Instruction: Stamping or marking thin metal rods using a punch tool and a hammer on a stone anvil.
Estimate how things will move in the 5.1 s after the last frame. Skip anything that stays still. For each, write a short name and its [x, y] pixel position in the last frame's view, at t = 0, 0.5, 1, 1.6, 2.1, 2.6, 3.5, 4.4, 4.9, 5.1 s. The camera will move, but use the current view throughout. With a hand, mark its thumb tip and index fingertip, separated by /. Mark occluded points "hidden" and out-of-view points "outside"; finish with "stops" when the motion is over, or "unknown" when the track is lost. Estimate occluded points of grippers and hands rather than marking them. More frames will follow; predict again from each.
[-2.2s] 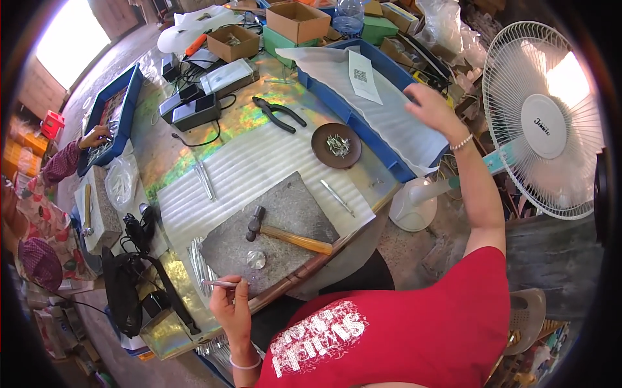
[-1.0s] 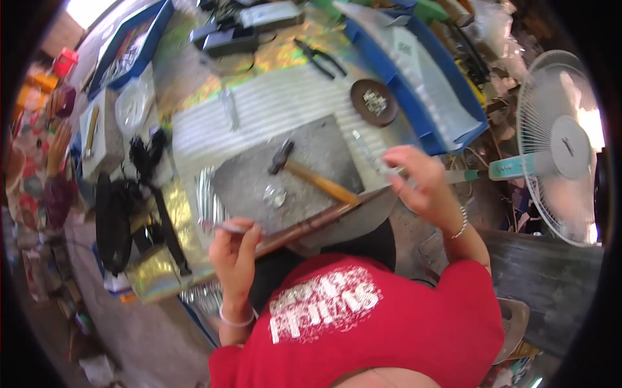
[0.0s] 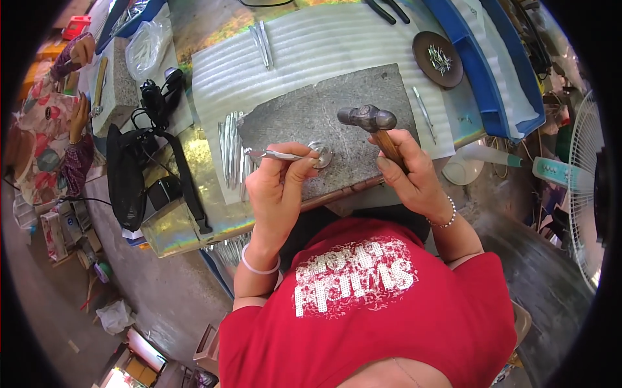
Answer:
ball-peen hammer with wooden handle: [380, 136] [380, 136] [379, 137] [399, 155] [387, 191] [462, 290] [358, 139] stops
thin silver metal rod: [282, 155] [282, 153] [281, 155] [330, 170] [331, 168] [339, 167] [276, 166] [334, 204] [343, 203] [341, 206]
silver metal rod with pointed tip and side screw: [425, 114] [425, 114] [425, 114] [425, 114] [425, 114] [425, 114] [425, 114] [427, 184] [362, 223] [353, 220]
left hand: [306, 158]/[305, 152] [304, 156]/[304, 152] [304, 157]/[304, 153] [318, 169]/[327, 159] [318, 168]/[325, 160] [325, 168]/[333, 161] [296, 179]/[286, 146] [341, 209]/[346, 190] [338, 214]/[342, 201] [335, 215]/[335, 206]
right hand: [380, 159]/[375, 137] [378, 161]/[376, 137] [379, 160]/[375, 136] [401, 188]/[396, 153] [414, 218]/[397, 172] [457, 249]/[450, 228] [413, 126]/[413, 105] [427, 180]/[415, 171] [371, 209]/[362, 200] [355, 212]/[355, 204]

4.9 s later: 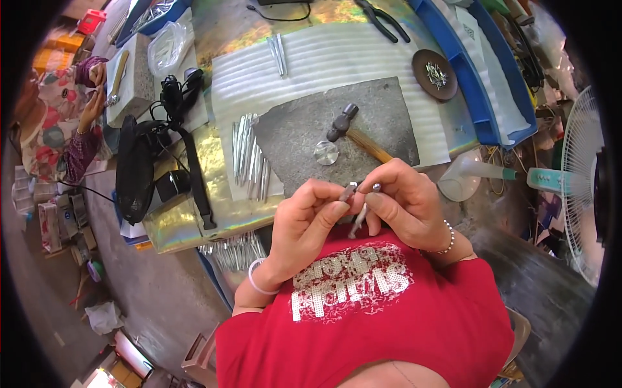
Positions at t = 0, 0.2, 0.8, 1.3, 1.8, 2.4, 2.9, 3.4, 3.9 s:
thin silver metal rod: [346, 195] [344, 198] [353, 196] [342, 208] [338, 214] [345, 218] [332, 194] [350, 185] [365, 219]
silver metal rod with pointed tip and side screw: [363, 211] [355, 206] [362, 191] [347, 206] [346, 211] [353, 215] [433, 150] [420, 127] [420, 127]
left hand: [341, 205]/[345, 193] [338, 206]/[339, 197] [351, 212]/[350, 203] [350, 201]/[342, 199] [350, 194]/[339, 195] [361, 207]/[342, 206] [336, 191]/[330, 180] [330, 184]/[324, 180] [364, 227]/[363, 220]
right hand: [372, 198]/[364, 190] [358, 198]/[358, 191] [354, 199]/[361, 191] [347, 169]/[354, 177] [346, 165]/[351, 172] [360, 173]/[364, 182] [435, 107]/[434, 117] [387, 195]/[382, 167] [370, 204]/[366, 201]

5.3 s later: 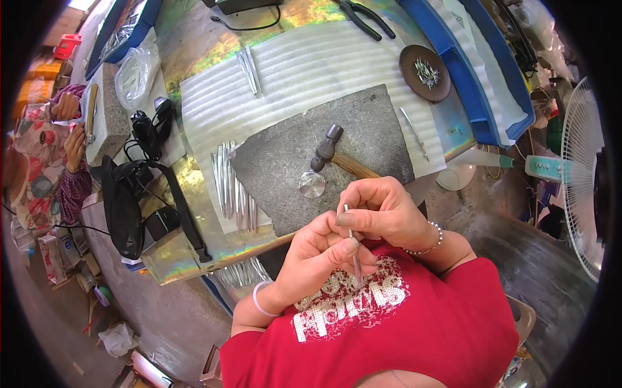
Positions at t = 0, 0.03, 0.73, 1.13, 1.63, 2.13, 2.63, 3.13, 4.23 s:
thin silver metal rod: [352, 242] [352, 242] [349, 241] [343, 223] [238, 145] [222, 63] hidden hidden hidden
left hand: [349, 241]/[355, 234] [348, 241]/[354, 233] [350, 241]/[351, 235] [332, 233]/[337, 221] [214, 128]/[232, 121] [224, 65]/[214, 61] [219, 80]/[211, 69] [260, 186]/[256, 162] [303, 225]/[301, 206]
right hand: [344, 218]/[343, 218] [343, 217]/[343, 217] [344, 218]/[341, 220] [353, 192]/[348, 198] [361, 208]/[351, 182] [401, 221]/[394, 208] [502, 118]/[498, 109] [460, 64]/[455, 51] [491, 106]/[487, 87]

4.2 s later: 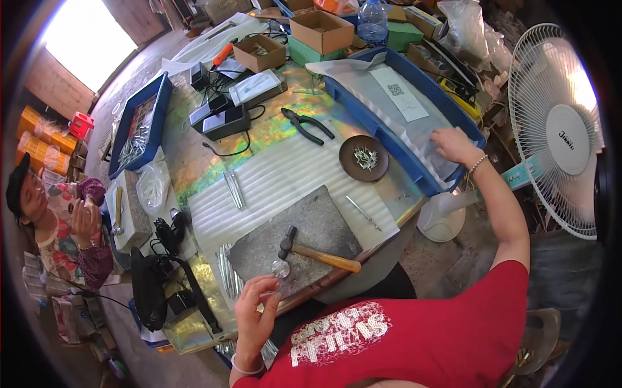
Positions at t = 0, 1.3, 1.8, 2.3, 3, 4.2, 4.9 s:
black pliers: [306, 124] [417, 115] [418, 131] stops
thin silver metal rod: hidden hidden hidden hidden hidden [187, 268] [260, 284]
left hand: [280, 296]/[275, 283] [278, 299]/[275, 289] [258, 308]/[252, 299] [224, 296]/[220, 287] [217, 274]/[213, 265] [199, 277]/[196, 272] [270, 287]/[269, 283]
right hand: [437, 155]/[429, 139] [421, 128]/[430, 118] [399, 211]/[396, 195] [321, 261]/[308, 241] [353, 239]/[352, 222] [372, 148]/[372, 146] [372, 147]/[374, 145]

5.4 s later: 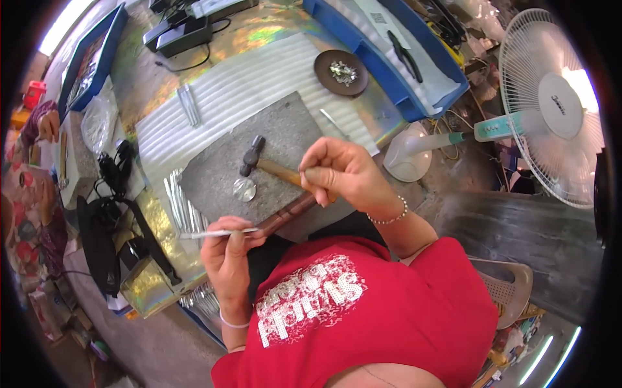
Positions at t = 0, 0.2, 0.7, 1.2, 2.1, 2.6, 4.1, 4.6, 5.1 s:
ball-peen hammer with wooden handle: [278, 171] [278, 171] [278, 171] [278, 171] [294, 160] [295, 166] [238, 223] [252, 203] [251, 212]
thin silver metal rod: [220, 233] [231, 221] [231, 231] [225, 239] [209, 204] [217, 205] hidden [264, 199] [260, 197]
small metal pin: [301, 178] [291, 195] [265, 243] [269, 237] hidden hidden hidden hidden hidden
left hand: [236, 231]/[240, 224] [241, 229]/[248, 221] [238, 239]/[246, 230] [253, 241]/[251, 233] [237, 200]/[233, 195] [242, 195]/[242, 194] [266, 211]/[257, 194] [254, 201]/[255, 193] [253, 198]/[255, 193]
right hand: [309, 173]/[304, 169] [290, 222]/[279, 219] [276, 242]/[265, 231] [276, 236]/[271, 227] [304, 177]/[296, 151] [300, 184]/[292, 158] [268, 223]/[250, 212] [321, 223]/[280, 188] [323, 224]/[282, 192]

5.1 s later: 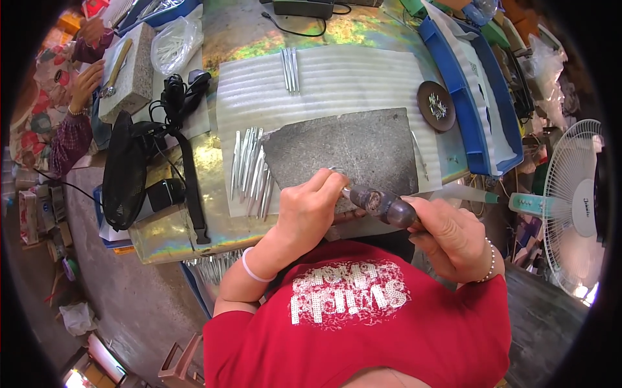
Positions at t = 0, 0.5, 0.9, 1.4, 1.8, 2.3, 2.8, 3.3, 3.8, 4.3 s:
ball-peen hammer with wooden handle: [394, 211] [426, 215] [437, 211] [368, 164] [376, 169] stops
silver metal rod with pointed tip and side screw: [420, 155] [420, 155] [420, 155] [420, 155] [415, 145] [432, 202] [388, 227] [392, 221] [377, 227] [374, 229]
thin silver metal rod: [345, 191] [349, 192] [349, 191] [283, 170] [311, 173] [341, 198] [371, 213] [375, 223] [367, 237] [369, 231]
left hand: [337, 189]/[343, 186] [336, 189]/[342, 186] [337, 189]/[340, 185] [300, 175]/[313, 182] [323, 178]/[330, 164] [351, 210]/[355, 191] [369, 228]/[369, 214] [370, 238]/[372, 225] [371, 234]/[362, 233] [379, 212]/[368, 216]
right hand: [413, 239]/[406, 201] [432, 245]/[431, 202] [433, 242]/[437, 194] [386, 176]/[386, 151] [421, 154]/[424, 138] [436, 192]/[432, 183] [393, 215]/[388, 210] [384, 229]/[390, 215] [379, 216]/[382, 217] [376, 182]/[379, 193]

